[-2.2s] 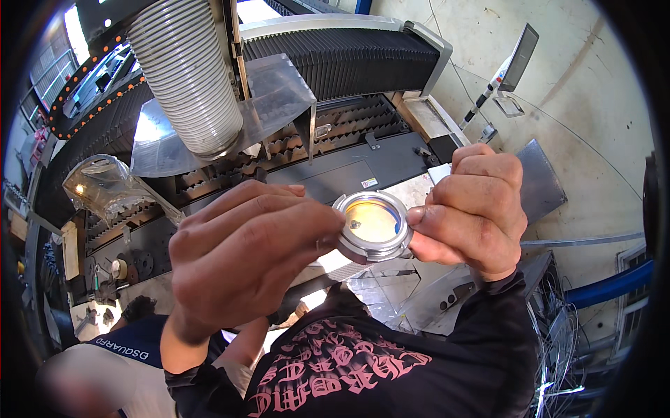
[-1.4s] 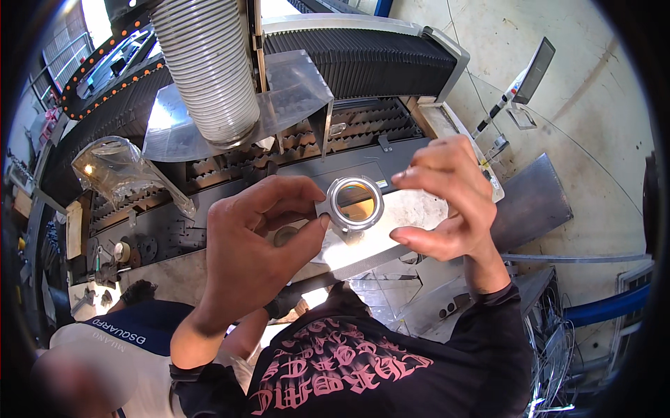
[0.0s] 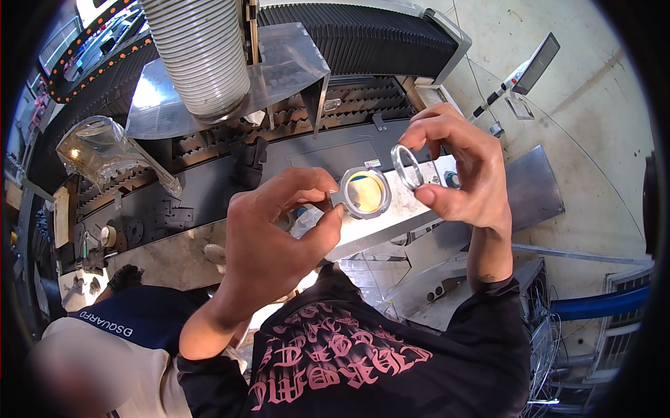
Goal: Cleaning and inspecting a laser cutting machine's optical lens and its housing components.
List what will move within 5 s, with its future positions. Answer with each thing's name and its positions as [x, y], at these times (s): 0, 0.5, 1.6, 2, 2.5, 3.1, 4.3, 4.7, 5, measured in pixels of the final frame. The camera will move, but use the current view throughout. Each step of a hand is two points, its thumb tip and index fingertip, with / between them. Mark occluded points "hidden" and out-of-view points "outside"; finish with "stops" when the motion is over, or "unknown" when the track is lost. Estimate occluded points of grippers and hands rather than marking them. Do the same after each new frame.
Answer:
metal lens holder with tab: [364, 193] [354, 182] [307, 205] [296, 214] [297, 215] [248, 244] [233, 270] [239, 266] [240, 263]
silver retaining ring: [407, 167] [422, 168] [350, 197] [330, 233] [330, 244] [330, 256] [351, 218] [352, 218] [338, 220]
round coated glass lens: [364, 193] [354, 182] [307, 205] [296, 214] [297, 215] [248, 244] [233, 270] [239, 266] [240, 262]
left hand: [334, 210]/[328, 191] [324, 197]/[317, 174] [287, 224]/[276, 206] [282, 233]/[268, 218] [284, 236]/[271, 221] [240, 267]/[225, 254] [232, 286]/[216, 281] [237, 279]/[221, 274] [240, 276]/[224, 271]
right hand: [411, 197]/[410, 146] [425, 190]/[420, 151] [352, 205]/[358, 192] [328, 238]/[333, 227] [335, 283]/[338, 275] [336, 252]/[339, 247] [342, 222]/[351, 214] [348, 222]/[356, 216] [336, 227]/[344, 217]

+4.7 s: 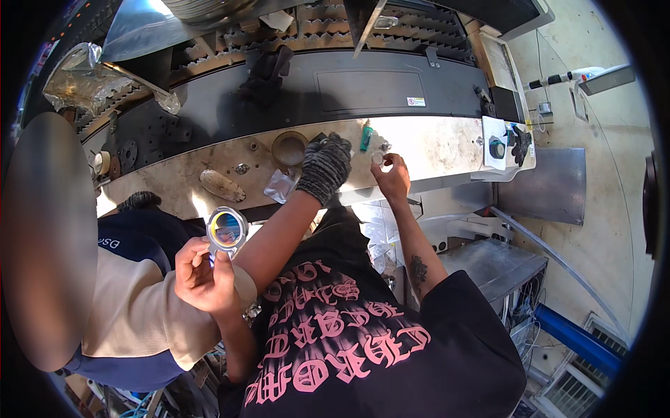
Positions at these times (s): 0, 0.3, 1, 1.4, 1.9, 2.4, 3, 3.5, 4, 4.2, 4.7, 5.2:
metal lens holder with tab: [226, 230] [228, 225] [226, 221] [238, 219] [267, 212] [297, 229] [300, 243] [305, 244] [321, 254] [329, 260] stops
silver retaining ring: [380, 160] [363, 159] [338, 157] [328, 153] stops
round coated glass lens: [226, 229] [228, 224] [226, 221] [238, 219] [267, 212] [297, 229] [299, 244] [308, 242] [376, 240] [390, 219] [383, 240] [333, 258]
left hand: [222, 248]/[202, 240] [227, 244]/[207, 236] [224, 240]/[206, 232] [232, 240]/[213, 233] [256, 236]/[238, 226] [283, 252]/[266, 237] [291, 259]/[277, 250] [295, 259]/[281, 251] [301, 270]/[282, 258] [306, 275]/[287, 264] [307, 275]/[285, 266] [312, 270]/[289, 263]
right hand: [374, 165]/[385, 159] [359, 167]/[370, 157] [336, 166]/[345, 152] [328, 163]/[335, 148] [333, 157]/[337, 136] [322, 244]/[287, 219] [327, 248]/[295, 228] [335, 249]/[309, 225] [423, 271]/[339, 218] [451, 236]/[351, 212] [432, 261]/[347, 221] [338, 297]/[329, 219]

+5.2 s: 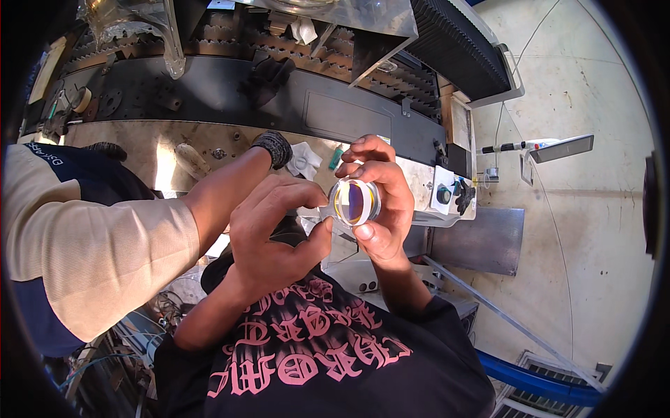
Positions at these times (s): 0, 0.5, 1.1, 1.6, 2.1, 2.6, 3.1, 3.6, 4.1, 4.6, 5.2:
metal lens holder with tab: [351, 203] [325, 195] [280, 207] [308, 203] [313, 202] [314, 195] [315, 192] [313, 191] [303, 191] [283, 196] [280, 193]
round coated glass lens: [356, 202] [424, 181] [379, 188] [376, 192] [374, 193] [372, 191] [372, 194] [375, 195] [378, 195] [376, 192] [373, 192]
left hand: [323, 221]/[316, 200] [295, 216]/[291, 195] [258, 222]/[254, 203] [291, 214]/[288, 196] [299, 211]/[297, 192] [302, 202]/[300, 183] [300, 199]/[302, 179] [298, 199]/[298, 181] [285, 203]/[283, 185] [265, 210]/[260, 193] [263, 208]/[257, 192]
right hand: [356, 235]/[355, 172] [430, 209]/[415, 151] [376, 190]/[384, 188] [372, 196]/[382, 192] [368, 195]/[380, 193] [367, 197]/[379, 195] [367, 199]/[378, 197] [370, 199]/[381, 195] [375, 199]/[385, 194] [374, 201]/[382, 193] [371, 197]/[378, 188]

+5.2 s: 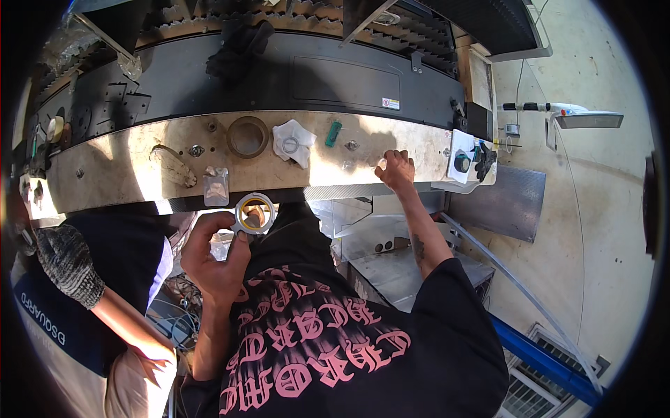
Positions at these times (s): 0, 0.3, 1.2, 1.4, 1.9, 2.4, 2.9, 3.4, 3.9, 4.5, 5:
metal lens holder with tab: [254, 213] [259, 211] [265, 207] [267, 207] [274, 207] [284, 205] [285, 202] [314, 216] [312, 256] [310, 263] [303, 270]
round coated glass lens: [382, 164] [379, 163] [380, 165] [380, 165] [380, 169] [381, 167] [385, 165] [365, 209] [311, 263] [309, 271] [302, 273]
left hand: [237, 235]/[225, 219] [239, 232]/[229, 216] [247, 228]/[237, 213] [248, 225]/[240, 208] [256, 226]/[248, 208] [266, 224]/[257, 209] [266, 220]/[258, 205] [288, 232]/[280, 216] [289, 269]/[281, 261] [288, 274]/[280, 269] [278, 279]/[269, 275]
right hand: [380, 169]/[387, 159] [378, 168]/[384, 158] [386, 178]/[389, 174] [390, 183]/[393, 176] [378, 178]/[391, 167] [376, 172]/[387, 166] [382, 170]/[390, 166] [374, 224]/[382, 193] [342, 266]/[331, 244] [336, 276]/[324, 257] [352, 287]/[343, 257]

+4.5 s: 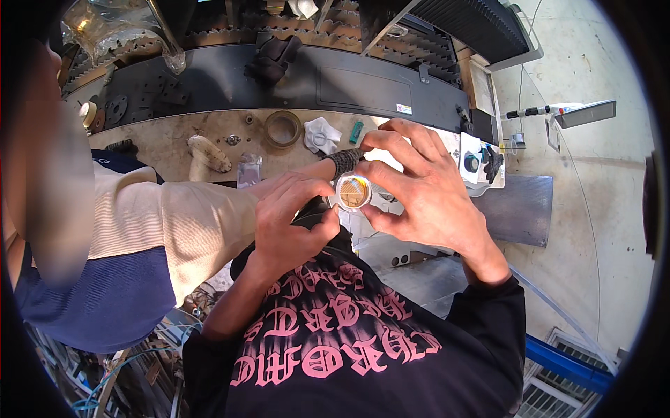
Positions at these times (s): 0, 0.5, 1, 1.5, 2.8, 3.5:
metal lens holder with tab: [353, 192] [347, 195] [350, 223] [327, 207] [298, 190] [303, 203]
silver retaining ring: [318, 139] [318, 139] [318, 139] [318, 139] [326, 176] [301, 202]
round coated glass lens: [354, 191] [347, 194] [351, 221] [328, 206] [298, 189] [304, 202]
left hand: [331, 208]/[328, 193] [322, 210]/[318, 196] [322, 234]/[316, 217] [308, 222]/[295, 204] [277, 211]/[269, 194] [284, 222]/[275, 203]
right hand: [375, 201]/[368, 174] [390, 207]/[385, 162] [359, 226]/[358, 207] [333, 231]/[330, 230] [343, 189]/[333, 152] [332, 210]/[311, 178]

